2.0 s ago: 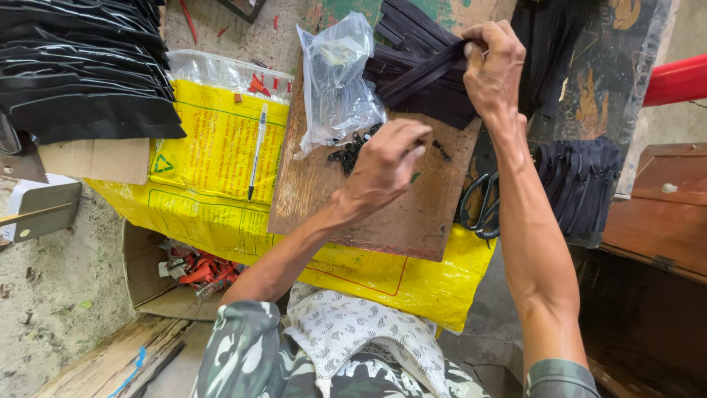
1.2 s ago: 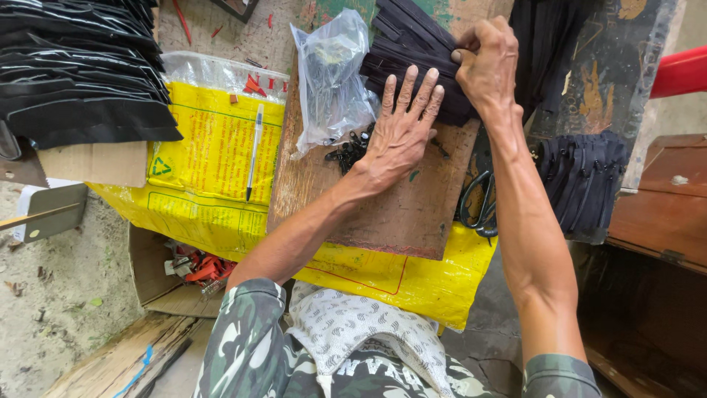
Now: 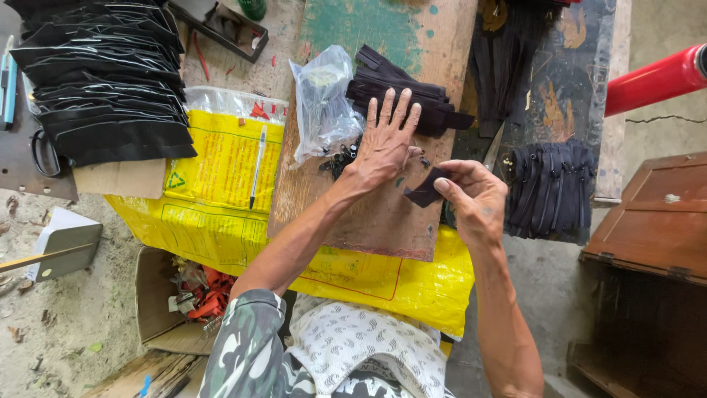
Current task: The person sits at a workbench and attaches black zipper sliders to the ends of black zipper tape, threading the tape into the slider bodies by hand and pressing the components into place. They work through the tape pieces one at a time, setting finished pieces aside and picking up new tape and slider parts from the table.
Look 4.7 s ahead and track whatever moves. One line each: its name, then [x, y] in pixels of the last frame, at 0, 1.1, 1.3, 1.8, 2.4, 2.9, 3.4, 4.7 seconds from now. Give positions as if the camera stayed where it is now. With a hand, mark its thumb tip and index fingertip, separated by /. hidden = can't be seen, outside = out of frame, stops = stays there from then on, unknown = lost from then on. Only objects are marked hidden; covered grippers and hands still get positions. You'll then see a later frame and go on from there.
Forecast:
black zipper tape piece: [428, 187] [439, 198] [440, 201] [427, 197] [413, 196] [410, 199] [403, 198] [392, 202]
left hand: [420, 149]/[417, 102] [394, 223]/[412, 199] [396, 230]/[412, 208] [425, 208]/[427, 193] [413, 202]/[413, 202] [386, 210]/[372, 165] [401, 192]/[405, 184] [395, 193]/[392, 184]
right hand: [439, 180]/[444, 165] [436, 179]/[440, 181] [441, 177]/[447, 183] [447, 168]/[448, 167] [436, 186]/[444, 159] [417, 201]/[438, 162] [427, 189]/[434, 166] [410, 175]/[405, 176]

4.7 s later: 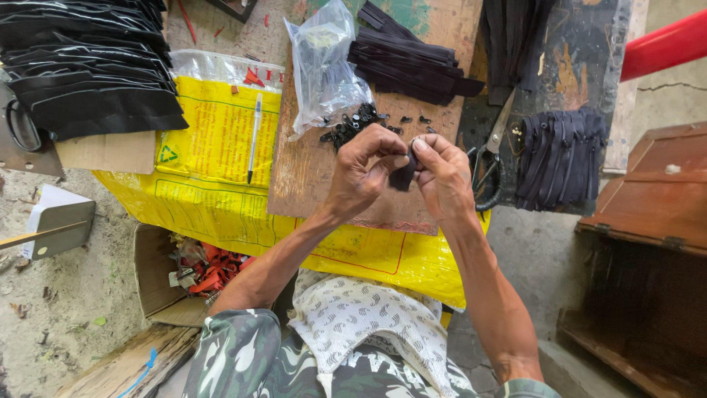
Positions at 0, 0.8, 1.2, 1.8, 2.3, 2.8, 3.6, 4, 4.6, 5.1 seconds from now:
black zipper tape piece: [403, 171] [343, 151] [355, 159] [363, 161] [365, 163] [377, 169] [394, 181] [393, 181] [399, 163] [399, 171]
black zipper slider: hidden hidden [386, 130] [394, 146] [414, 140] [411, 152] [412, 157] [410, 158] [401, 144] [401, 154]
left hand: [407, 161]/[405, 151] [348, 141]/[346, 142] [359, 143]/[362, 147] [365, 142]/[372, 145] [370, 144]/[372, 152] [385, 151]/[387, 157] [404, 162]/[410, 167] [403, 162]/[407, 167] [396, 148]/[398, 153] [396, 159]/[397, 163]
right hand: [422, 142]/[416, 144] [389, 147]/[385, 143] [389, 152]/[385, 145] [408, 148]/[399, 141] [418, 141]/[414, 137] [424, 148]/[422, 140] [422, 155]/[419, 146] [416, 157]/[414, 150] [408, 150]/[415, 125] [408, 170]/[417, 131]

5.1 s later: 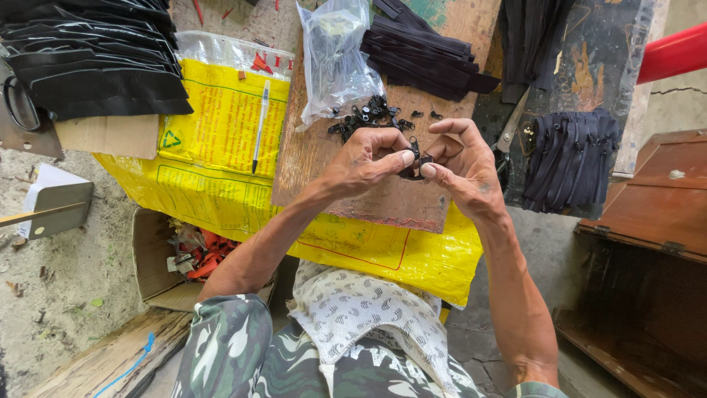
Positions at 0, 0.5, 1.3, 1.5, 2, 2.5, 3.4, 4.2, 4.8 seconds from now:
black zipper slider: [415, 151] [417, 156] [427, 156] stops
left hand: [409, 157]/[410, 160] [411, 163]/[411, 163] [417, 157]/[423, 158] [416, 157]/[424, 155] [418, 158]/[424, 156] [418, 158]/[425, 154] [419, 155]/[425, 155] [422, 153]/[420, 160] [418, 155]/[415, 162]
right hand: [423, 169]/[434, 129] [422, 171]/[431, 131] [432, 165]/[434, 144] [432, 164]/[435, 143] [432, 164]/[434, 145] [433, 164]/[434, 144] [433, 162]/[434, 143] [432, 163]/[434, 148] [428, 161]/[433, 153]

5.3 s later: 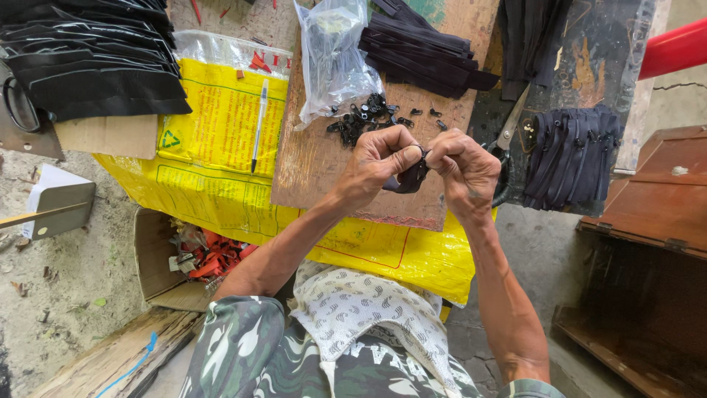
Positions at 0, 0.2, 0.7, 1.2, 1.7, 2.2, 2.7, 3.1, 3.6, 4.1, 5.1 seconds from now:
black zipper tape piece: [410, 175] [416, 169] [418, 164] [413, 155] [418, 164] [422, 159] [577, 149] hidden hidden hidden hidden
black zipper tape piece: hidden hidden hidden hidden hidden hidden hidden hidden [433, 75] [429, 119] [415, 164]
black zipper slider: [425, 154] [427, 150] [422, 159] [417, 168] [423, 158] hidden hidden hidden hidden hidden hidden
left hand: [418, 151]/[414, 160] [417, 148]/[416, 155] [419, 144]/[422, 151] [414, 124]/[413, 139] [416, 125]/[419, 134] [425, 152]/[427, 133] [401, 149]/[403, 131] [341, 116]/[343, 137] [378, 133]/[381, 118] [392, 124]/[394, 111] [417, 148]/[418, 145]
right hand: [429, 156]/[433, 157] [439, 151]/[448, 142] [422, 168]/[429, 154] [420, 165]/[425, 160] [418, 174]/[423, 152] [422, 169]/[431, 144] [575, 156]/[594, 141] [579, 135]/[581, 126] [444, 85]/[452, 75] [439, 124]/[456, 92] [425, 151]/[426, 145]

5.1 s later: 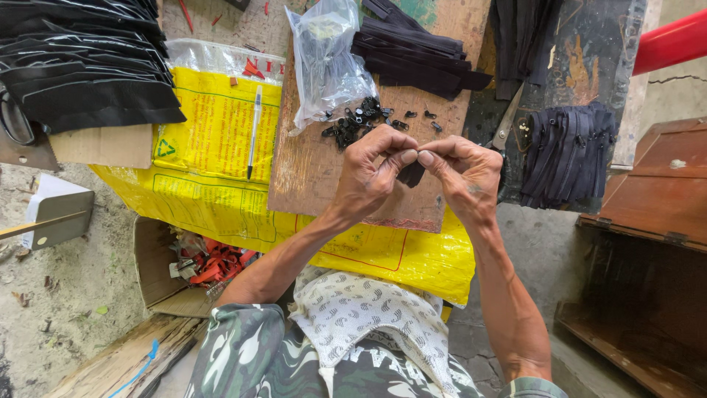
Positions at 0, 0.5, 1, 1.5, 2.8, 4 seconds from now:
black zipper tape piece: [411, 170] [406, 170] [372, 165] [369, 167] [395, 184] [405, 174]
left hand: [413, 155]/[414, 152] [412, 162]/[413, 153] [377, 143]/[377, 148] [373, 140]/[374, 149] [409, 162]/[413, 167] [403, 153]/[405, 157]
right hand: [421, 157]/[422, 151] [426, 144]/[423, 142] [425, 126]/[422, 121] [406, 133]/[396, 122] [427, 156]/[425, 144] [422, 163]/[428, 134]

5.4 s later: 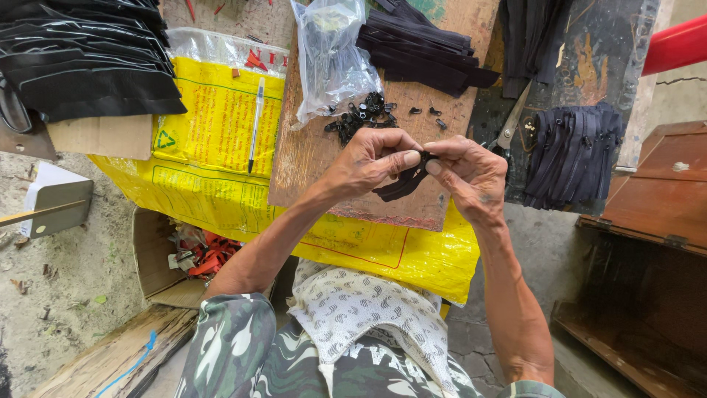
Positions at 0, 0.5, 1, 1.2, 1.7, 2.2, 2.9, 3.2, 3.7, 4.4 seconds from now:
black zipper tape piece: [404, 180] [406, 182] [412, 181] [413, 181] [415, 180] [416, 168] [411, 163] [416, 171] [569, 144] [604, 163]
left hand: [415, 158]/[419, 159] [415, 158]/[420, 157] [414, 161]/[417, 162] [420, 157]/[418, 162] [419, 154]/[420, 160] [417, 145]/[419, 148] [413, 132]/[413, 144] [416, 128]/[417, 141] [413, 144]/[413, 132] [404, 145]/[405, 138]
right hand: [430, 167]/[431, 147] [429, 166]/[430, 147] [428, 167]/[429, 153] [427, 162]/[431, 154] [431, 159]/[439, 155] [425, 167]/[442, 154] [423, 158]/[426, 154] [430, 155]/[431, 155] [542, 152]/[571, 131] [609, 146]/[642, 127]

